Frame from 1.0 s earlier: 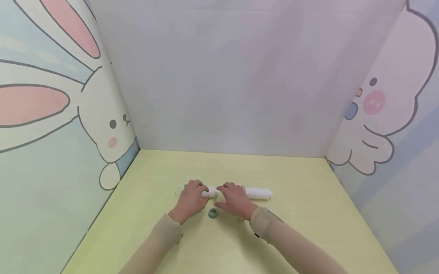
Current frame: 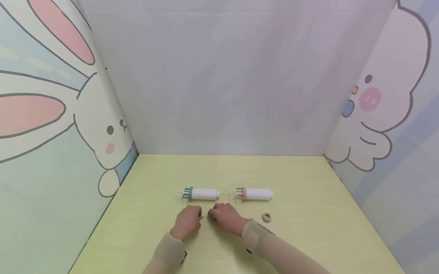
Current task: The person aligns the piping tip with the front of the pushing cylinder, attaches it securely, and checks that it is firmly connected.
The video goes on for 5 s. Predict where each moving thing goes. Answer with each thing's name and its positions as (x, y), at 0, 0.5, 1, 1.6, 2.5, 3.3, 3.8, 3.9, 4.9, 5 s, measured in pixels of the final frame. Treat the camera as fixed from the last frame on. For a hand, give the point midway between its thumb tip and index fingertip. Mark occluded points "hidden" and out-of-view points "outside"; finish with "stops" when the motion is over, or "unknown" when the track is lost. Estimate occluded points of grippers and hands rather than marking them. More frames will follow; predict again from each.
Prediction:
teal piping tip: (199, 218) (205, 209) (205, 204) (209, 207) (213, 206) (221, 209) stops
teal coupler ring: (212, 216) (216, 214) (221, 209) (220, 204) (218, 206) stops
left hand: (198, 223) (208, 209) (209, 204) (209, 206) (214, 208) (215, 213) (217, 213) stops
right hand: (211, 223) (215, 218) (220, 213) (218, 207) (216, 209) stops

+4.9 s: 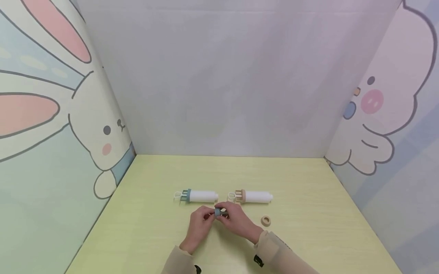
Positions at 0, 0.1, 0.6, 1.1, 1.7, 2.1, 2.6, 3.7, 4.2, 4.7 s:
white piping cylinder with teal handle: (197, 196) (197, 196) (197, 196) (197, 196) (197, 196) (197, 196) (198, 197) (205, 203) (210, 203) (212, 205)
teal piping tip: (222, 213) (222, 213) (226, 215) (228, 214) (228, 214) (229, 213) (230, 213) (242, 204) stops
teal coupler ring: (217, 212) (217, 212) (221, 214) (224, 213) (223, 213) (224, 212) (225, 212) (236, 203) stops
left hand: (216, 216) (217, 217) (220, 218) (216, 213) (201, 199) (201, 198) (203, 199) (210, 207) (215, 207) (217, 209)
right hand: (214, 215) (214, 215) (217, 218) (220, 217) (220, 217) (221, 216) (222, 215) (234, 206) stops

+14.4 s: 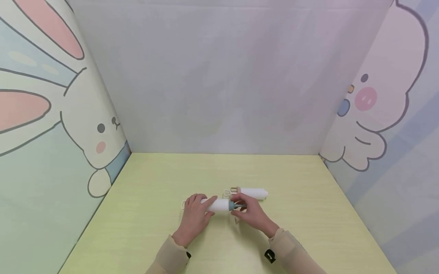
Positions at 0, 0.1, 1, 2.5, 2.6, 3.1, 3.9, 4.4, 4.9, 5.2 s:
white piping cylinder with teal handle: (208, 205) (208, 205) (209, 204) (205, 205) (204, 205) (193, 206) (188, 206) stops
teal piping tip: (238, 205) (238, 205) (239, 206) (235, 206) (234, 206) (222, 207) (215, 206) stops
teal coupler ring: (232, 205) (232, 205) (233, 205) (228, 205) (227, 206) (217, 206) (210, 206) stops
left hand: (215, 209) (215, 209) (216, 209) (212, 209) (211, 209) (200, 209) (193, 208) (194, 208) stops
right hand: (231, 210) (231, 210) (231, 208) (226, 209) (225, 209) (216, 210) (211, 209) stops

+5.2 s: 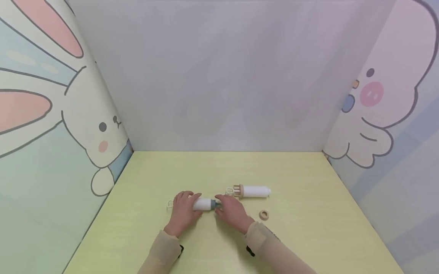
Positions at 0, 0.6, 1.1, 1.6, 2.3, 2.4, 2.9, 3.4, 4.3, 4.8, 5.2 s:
beige piping tip: hidden hidden (243, 218) (243, 218) (245, 219) (245, 219) (243, 218) (240, 211) (240, 206) (244, 207) (246, 209)
beige coupler ring: (263, 215) (263, 215) (263, 215) (263, 215) (264, 215) (264, 215) (262, 214) (261, 208) (256, 206) (253, 207) (253, 208)
left hand: (200, 206) (211, 205) (237, 213) (243, 220) (240, 223) (241, 223) (239, 222) (236, 214) (237, 209) (241, 211) (242, 212)
right hand: (216, 206) (232, 205) (255, 216) (260, 220) (262, 220) (263, 220) (262, 216) (260, 210) (255, 209) (252, 211) (251, 211)

